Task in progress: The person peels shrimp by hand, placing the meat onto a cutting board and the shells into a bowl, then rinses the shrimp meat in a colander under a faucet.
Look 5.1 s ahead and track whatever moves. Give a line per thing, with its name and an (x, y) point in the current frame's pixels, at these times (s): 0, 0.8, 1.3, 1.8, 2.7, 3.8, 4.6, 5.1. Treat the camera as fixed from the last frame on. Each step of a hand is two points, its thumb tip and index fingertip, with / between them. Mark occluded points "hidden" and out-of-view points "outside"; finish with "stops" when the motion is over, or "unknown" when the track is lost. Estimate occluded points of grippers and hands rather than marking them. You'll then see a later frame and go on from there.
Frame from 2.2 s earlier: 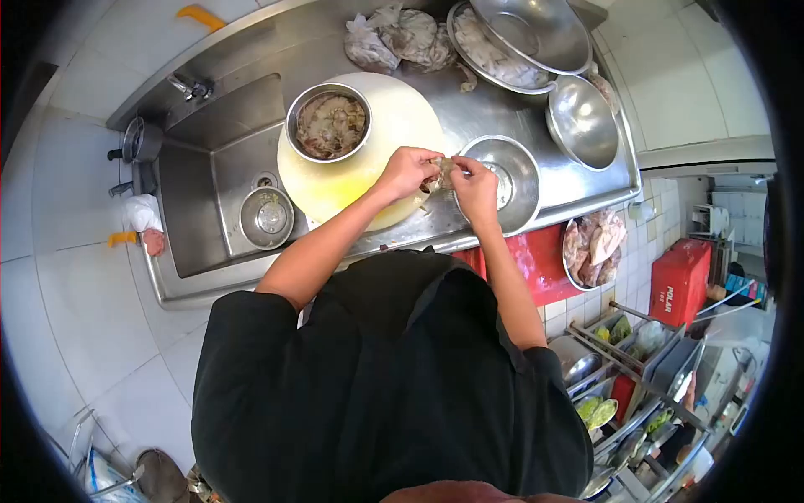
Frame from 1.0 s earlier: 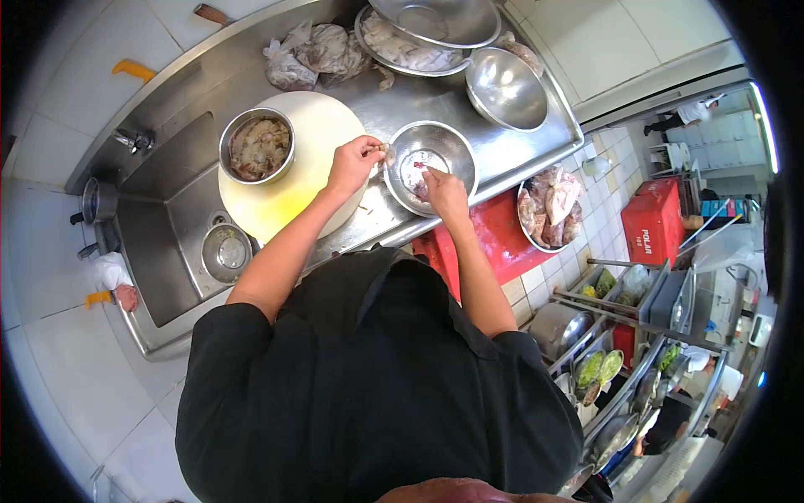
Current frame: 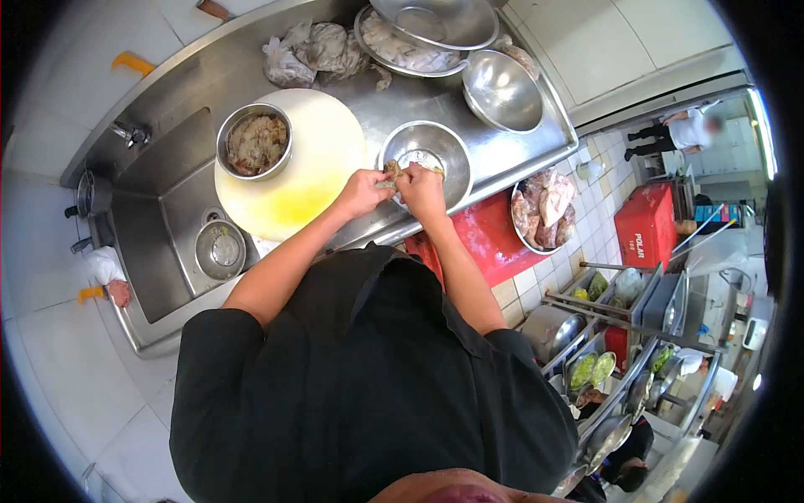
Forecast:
left hand: (392, 193)/(390, 180) (395, 192)/(394, 178) (396, 195)/(396, 182) (393, 194)/(398, 183) (398, 188)/(400, 169) (395, 181)/(397, 156) (379, 177)/(379, 163) (375, 178)/(375, 163)
right hand: (401, 176)/(402, 179) (402, 177)/(405, 181) (406, 179)/(408, 180) (406, 180)/(403, 183) (401, 183)/(403, 186) (400, 174)/(401, 171) (427, 181)/(433, 174) (401, 191)/(402, 190)

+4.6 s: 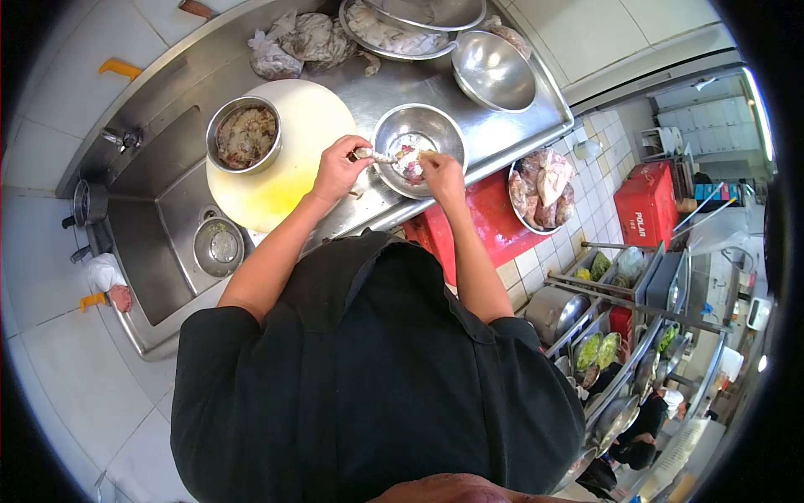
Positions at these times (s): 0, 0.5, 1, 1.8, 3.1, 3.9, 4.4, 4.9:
raw shrimp: (373, 155) (373, 161) (370, 167) (332, 156) (315, 130) stops
raw shrimp: (373, 63) (373, 63) (373, 63) (373, 63) (352, 78) (305, 153) stops
raw shrimp: hidden hidden hidden hidden hidden (241, 104) (337, 122) (377, 139)
left hand: (371, 162)/(369, 148) (367, 162)/(366, 148) (364, 167)/(358, 156) (322, 160)/(325, 152) (176, 248)/(165, 240) (242, 118)/(232, 118) (323, 134)/(327, 117) (372, 145)/(378, 138)
right hand: (420, 163)/(426, 156) (393, 175)/(395, 173) (397, 181)/(403, 180) (336, 169)/(336, 146) (365, 83)/(362, 80) (331, 163)/(328, 150) (341, 133)/(335, 125) (388, 148)/(391, 132)

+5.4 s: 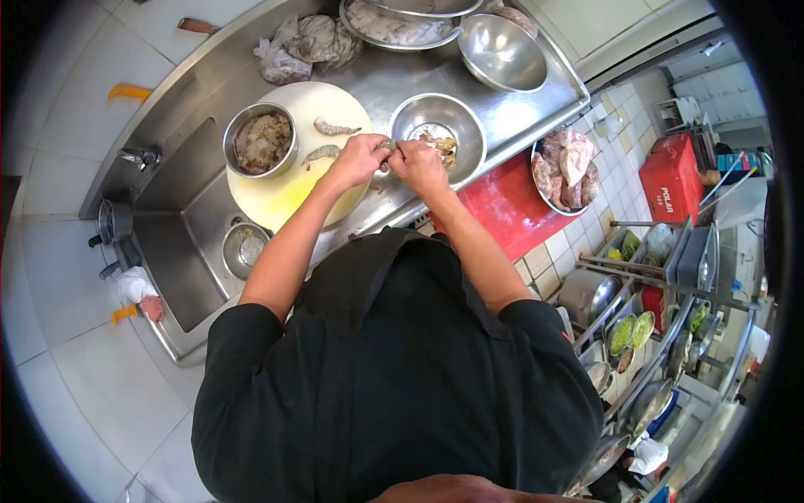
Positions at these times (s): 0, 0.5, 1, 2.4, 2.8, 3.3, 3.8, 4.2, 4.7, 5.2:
raw shrimp: (389, 147) (389, 139) (390, 150) (387, 125) (391, 133) (393, 141) (407, 134) (409, 149) (409, 160) (409, 163)
left hand: (388, 150)/(392, 150) (381, 137)/(388, 129) (380, 146)/(390, 139) (387, 129)/(389, 118) (399, 136)/(400, 132) (399, 141)/(403, 135) (412, 153)/(408, 131) (408, 160)/(405, 142) (407, 173)/(408, 152) (408, 174)/(413, 153)
right hand: (396, 152)/(400, 151) (401, 142)/(398, 136) (407, 151)/(400, 153) (449, 153)/(449, 147) (445, 144)/(440, 136) (441, 143)/(434, 137) (414, 140)/(417, 131) (417, 149)/(419, 148) (416, 154)/(417, 154) (420, 154)/(424, 157)

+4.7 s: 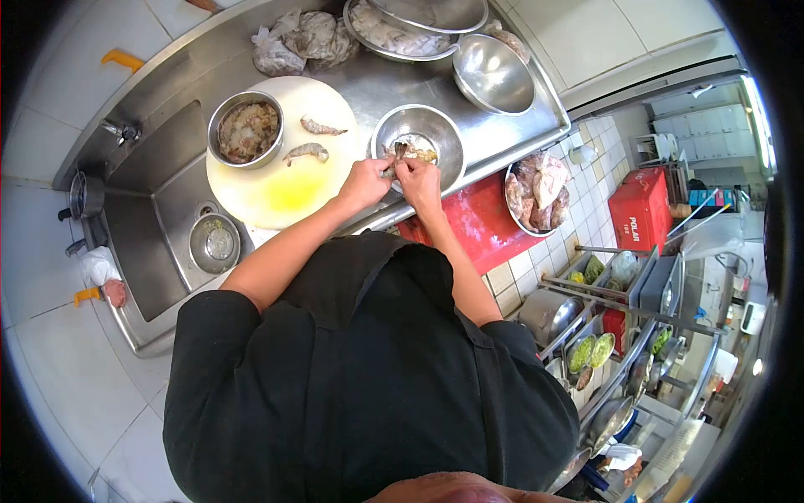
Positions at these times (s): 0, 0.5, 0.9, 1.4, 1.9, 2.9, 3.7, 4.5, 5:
raw shrimp: (392, 167) (391, 170) (391, 175) (376, 173) (364, 180) (290, 161) stops
raw shrimp: hidden hidden hidden hidden hidden hidden hidden (311, 110) (351, 134)
left hand: (388, 180)/(392, 159) (389, 181)/(396, 161) (388, 188)/(395, 170) (370, 184)/(379, 168) (346, 184)/(361, 175) (280, 134)/(273, 114) (240, 120)/(248, 115) (269, 106)/(275, 98) (349, 143)/(353, 127)
right hand: (400, 162)/(401, 162) (405, 162)/(407, 166) (408, 170)/(410, 173) (445, 156)/(447, 148) (382, 179)/(375, 172) (431, 166)/(434, 162) (419, 183)/(419, 178) (330, 129)/(336, 102) (350, 149)/(349, 138)

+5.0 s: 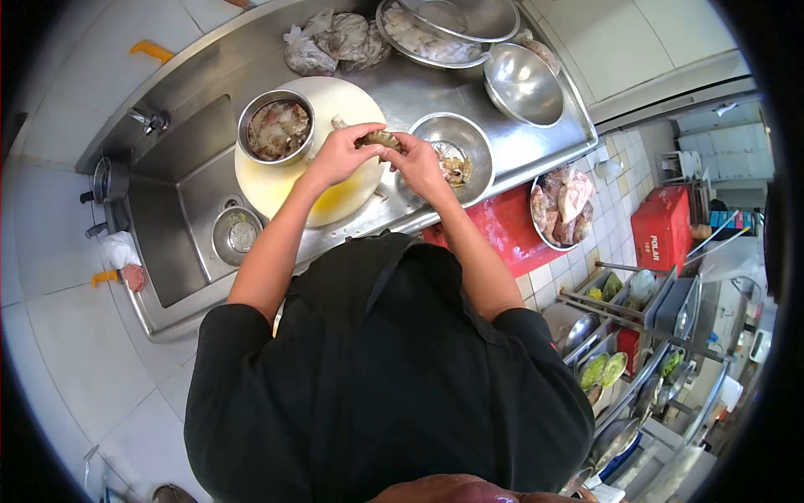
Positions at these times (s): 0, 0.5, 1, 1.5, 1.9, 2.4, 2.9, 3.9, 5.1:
raw shrimp: (382, 138) (389, 152) (386, 163) (386, 160) (381, 157) (382, 163) (387, 170) (416, 152) (402, 144)
left hand: (380, 147)/(384, 132) (382, 147)/(390, 146) (383, 159)/(388, 155) (378, 159)/(385, 152) (375, 155)/(381, 145) (378, 164)/(382, 156) (378, 165)/(387, 157) (411, 158)/(418, 149) (402, 146)/(403, 136)
right hand: (380, 154)/(380, 142) (395, 158)/(391, 152) (391, 164)/(394, 151) (394, 156)/(395, 151) (388, 160)/(389, 155) (389, 167)/(392, 169) (399, 167)/(393, 167) (426, 154)/(427, 148) (441, 169)/(443, 162)

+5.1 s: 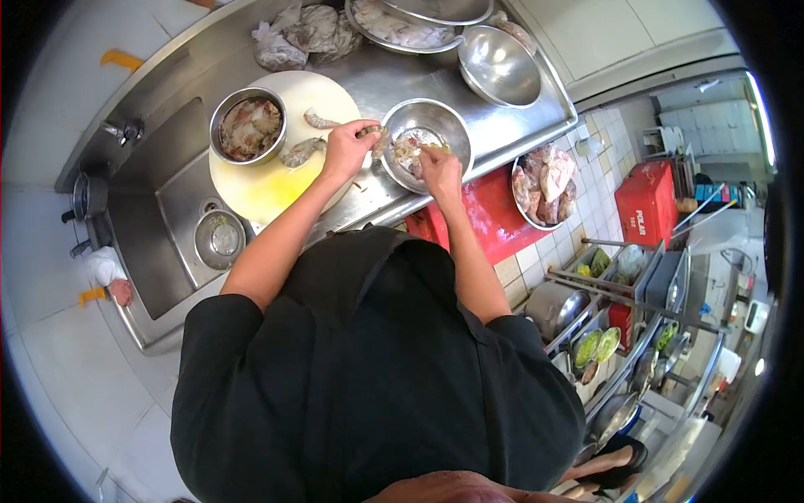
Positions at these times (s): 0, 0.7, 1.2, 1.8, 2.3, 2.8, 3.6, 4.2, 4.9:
raw shrimp: (377, 133) (416, 155) (414, 155) (401, 159) (402, 163) (389, 173) (325, 169) (317, 167) (317, 167)
left hand: (377, 135)/(377, 125) (427, 178)/(433, 152) (424, 176)/(426, 166) (414, 177)/(421, 171) (404, 176)/(410, 155) (394, 181)/(399, 162) (324, 175)/(325, 165) (274, 128)/(267, 116) (274, 126)/(273, 115)
right hand: (418, 156)/(420, 148) (428, 166)/(429, 160) (430, 178)/(427, 179) (420, 169)/(422, 166) (421, 166)/(420, 170) (468, 149)/(465, 149) (437, 154)/(432, 146) (413, 174)/(410, 164) (412, 174)/(411, 167)

